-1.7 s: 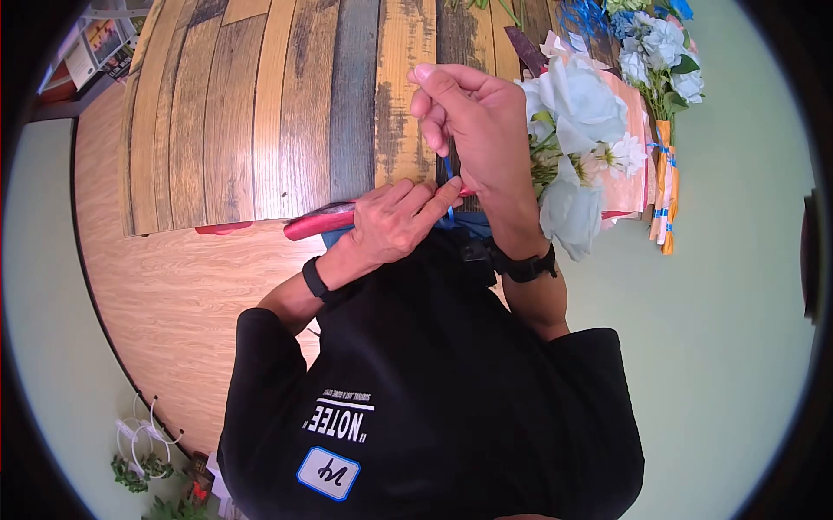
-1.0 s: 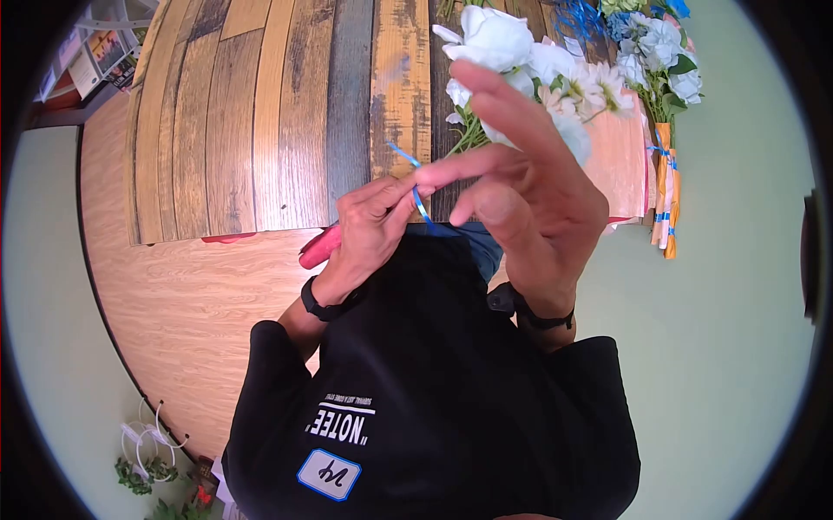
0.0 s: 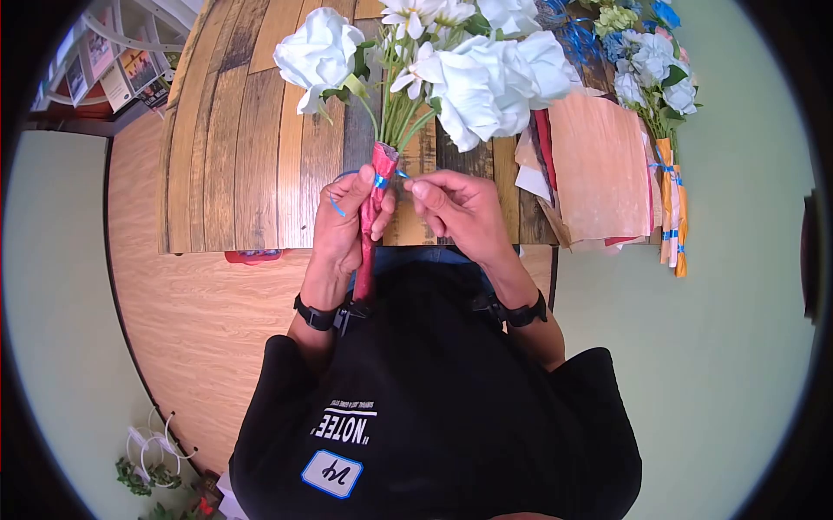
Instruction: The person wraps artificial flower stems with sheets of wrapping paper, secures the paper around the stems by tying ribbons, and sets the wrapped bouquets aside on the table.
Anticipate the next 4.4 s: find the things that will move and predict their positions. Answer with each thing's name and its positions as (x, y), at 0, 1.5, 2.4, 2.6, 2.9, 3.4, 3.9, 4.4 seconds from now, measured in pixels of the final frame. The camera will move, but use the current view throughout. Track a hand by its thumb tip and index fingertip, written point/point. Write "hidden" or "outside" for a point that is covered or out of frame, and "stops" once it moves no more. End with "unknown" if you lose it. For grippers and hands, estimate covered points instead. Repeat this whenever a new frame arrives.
white flower bouquet wrapped in red paper: (392, 125) (462, 153) (512, 146) (534, 141) (532, 183) (496, 147) (414, 122) (414, 121)
shiny blue ribbon: (381, 182) (432, 194) (445, 209) (442, 213) (438, 233) (410, 171) (394, 178) (397, 177)
left hand: (361, 168)/(388, 190) (421, 199)/(428, 167) (442, 220)/(442, 204) (443, 221)/(437, 212) (437, 230)/(446, 208) (433, 226)/(438, 199) (384, 162)/(399, 168) (384, 162)/(400, 185)
right hand: (417, 189)/(406, 188) (437, 192)/(430, 190) (460, 161)/(445, 167) (437, 143)/(425, 148) (417, 128)/(411, 151) (436, 191)/(415, 167) (440, 189)/(444, 157) (424, 186)/(419, 189)

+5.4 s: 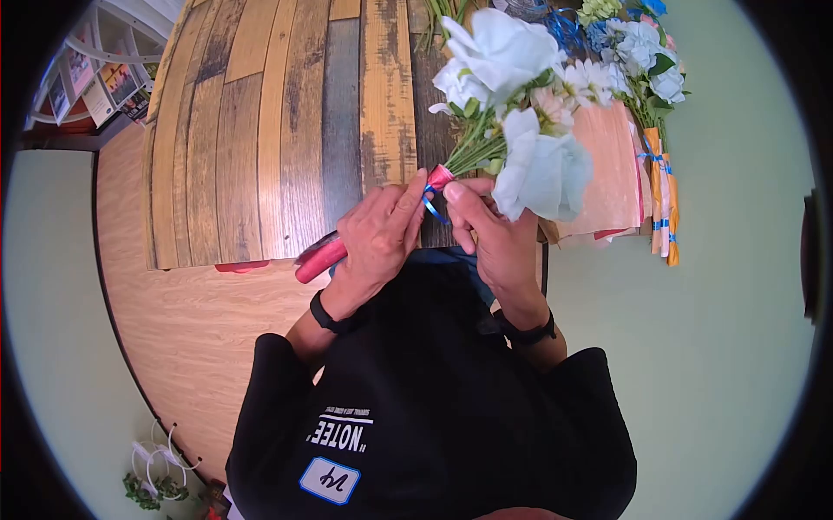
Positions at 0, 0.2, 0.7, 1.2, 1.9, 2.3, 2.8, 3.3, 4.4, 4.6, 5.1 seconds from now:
white flower bouquet wrapped in red paper: (465, 152) (488, 165) (491, 163) (502, 153) (532, 174) (416, 127) (401, 119) (400, 117) (397, 116) (408, 116) (403, 99)
shiny blue ribbon: (428, 195) (441, 208) (440, 212) (442, 231) (444, 255) (389, 177) (385, 167) (392, 162) (400, 162) (416, 159) (410, 142)
left hand: (421, 203)/(424, 171) (432, 217)/(438, 184) (438, 219)/(435, 194) (426, 225)/(437, 201) (430, 236)/(438, 221) (380, 166)/(381, 152) (378, 153)/(391, 158) (380, 149)/(393, 162) (376, 150)/(395, 162) (396, 147)/(410, 167) (398, 133)/(411, 135)
right hand: (454, 183)/(452, 191) (454, 187)/(451, 192) (463, 176)/(453, 183) (455, 158)/(432, 156) (452, 153)/(416, 147) (477, 212)/(470, 190) (426, 171)/(418, 156) (435, 169)/(422, 175) (441, 191)/(432, 200) (447, 183)/(437, 175) (435, 150)/(418, 153)

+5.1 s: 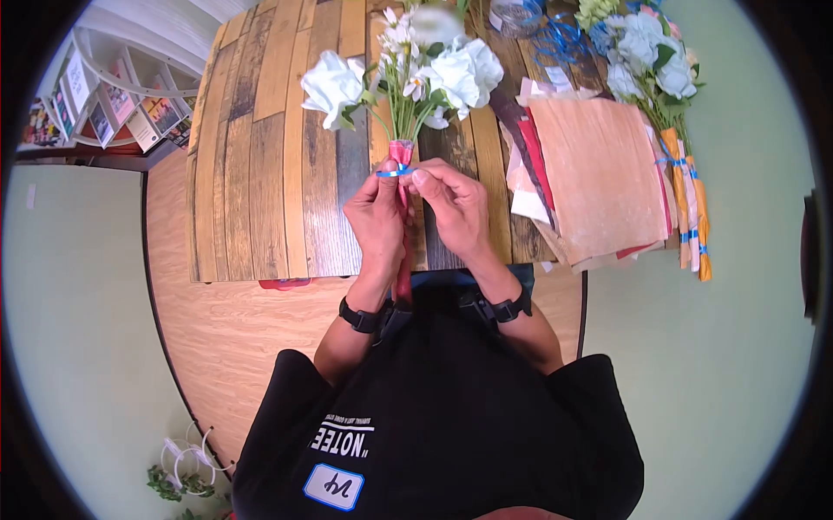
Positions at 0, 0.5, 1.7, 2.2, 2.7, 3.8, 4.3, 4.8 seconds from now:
white flower bouquet wrapped in red paper: (404, 130) (425, 129) (429, 137) stops
shiny blue ribbon: (400, 172) (424, 159) (433, 163) (450, 157) (440, 169) (439, 175) (442, 175) (426, 164)
left hand: (389, 164)/(406, 165) (412, 165)/(421, 161) (425, 163)/(427, 158) (441, 161)/(444, 151) (411, 166)/(437, 148) (414, 164)/(430, 153) (419, 162)/(422, 155) (415, 165)/(417, 158)
right hand: (417, 178)/(406, 182) (436, 170)/(423, 162) (427, 180)/(430, 166) (430, 172)/(434, 170) (430, 168)/(430, 169) stops

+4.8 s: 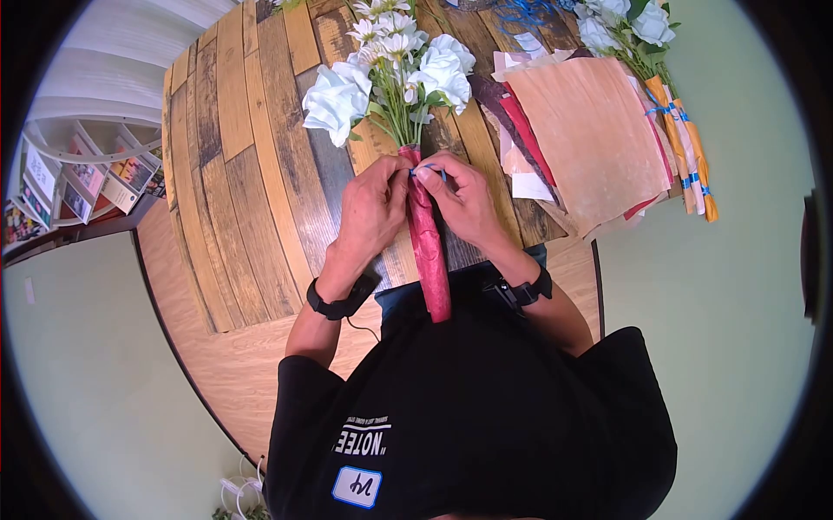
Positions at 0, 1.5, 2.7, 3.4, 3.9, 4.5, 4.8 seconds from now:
shiny blue ribbon: (416, 172) (431, 164) (424, 162) (433, 151) (424, 173) stops
left hand: (404, 175)/(405, 167) (415, 180)/(413, 169) (416, 172)/(414, 182) (417, 172)/(416, 179) stops
right hand: (421, 173)/(422, 170) (426, 169)/(425, 168) (425, 168)/(427, 161) (429, 179)/(424, 161) (431, 175)/(430, 166) (434, 180)/(431, 173) (423, 194)/(429, 178)

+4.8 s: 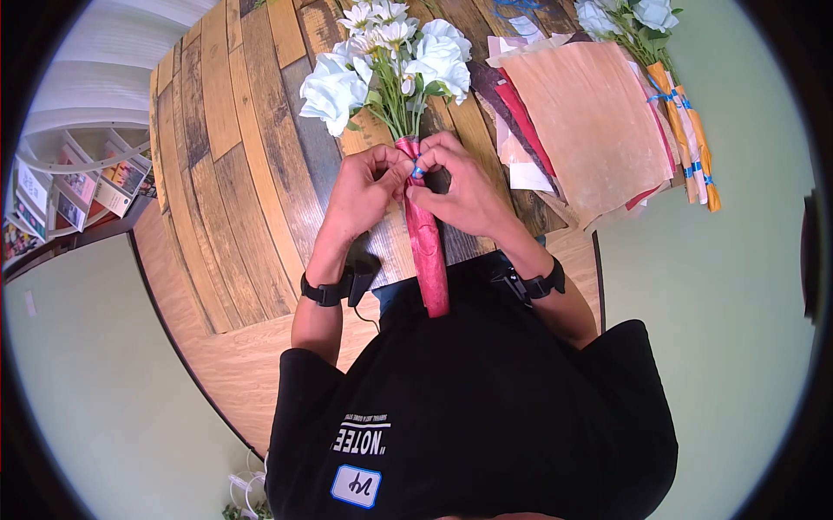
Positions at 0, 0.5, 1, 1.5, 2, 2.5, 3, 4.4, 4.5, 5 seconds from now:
shiny blue ribbon: (416, 172) (420, 170) (420, 165) (423, 164) (423, 164) (412, 164) (412, 165) (401, 168) (397, 168) (382, 175)
right hand: (416, 189)/(422, 172) (414, 183)/(427, 168) (425, 176)/(429, 161) (434, 173)/(430, 154) (439, 168)/(437, 163) (445, 168)/(446, 170) (447, 173)/(449, 177) (421, 170)/(410, 165) (416, 175)/(406, 164) (404, 180)/(400, 163)

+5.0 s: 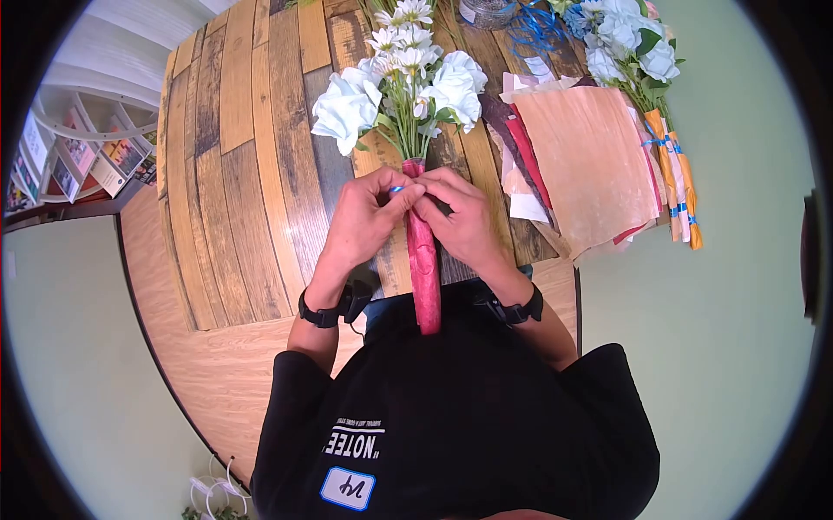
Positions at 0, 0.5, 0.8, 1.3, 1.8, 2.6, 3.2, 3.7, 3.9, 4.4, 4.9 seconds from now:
shiny blue ribbon: (397, 190) (429, 192) (428, 197) (412, 185) (413, 186) (418, 185) (417, 185) (426, 172) (427, 176) (421, 179) (416, 186)
left hand: (418, 191)/(412, 193) (406, 187)/(417, 165) (400, 185)/(415, 170) (402, 184)/(413, 174) (402, 188)/(412, 175) (407, 192)/(411, 182) stops
right hand: (417, 197)/(415, 181) (422, 188)/(418, 184) (420, 193)/(414, 185) (419, 191)/(417, 184) (420, 188)/(418, 183) (423, 187)/(418, 180) (423, 185)/(419, 180) (421, 179)/(421, 181) (419, 184)/(421, 177) (419, 186)/(419, 182) (424, 181)/(421, 182)

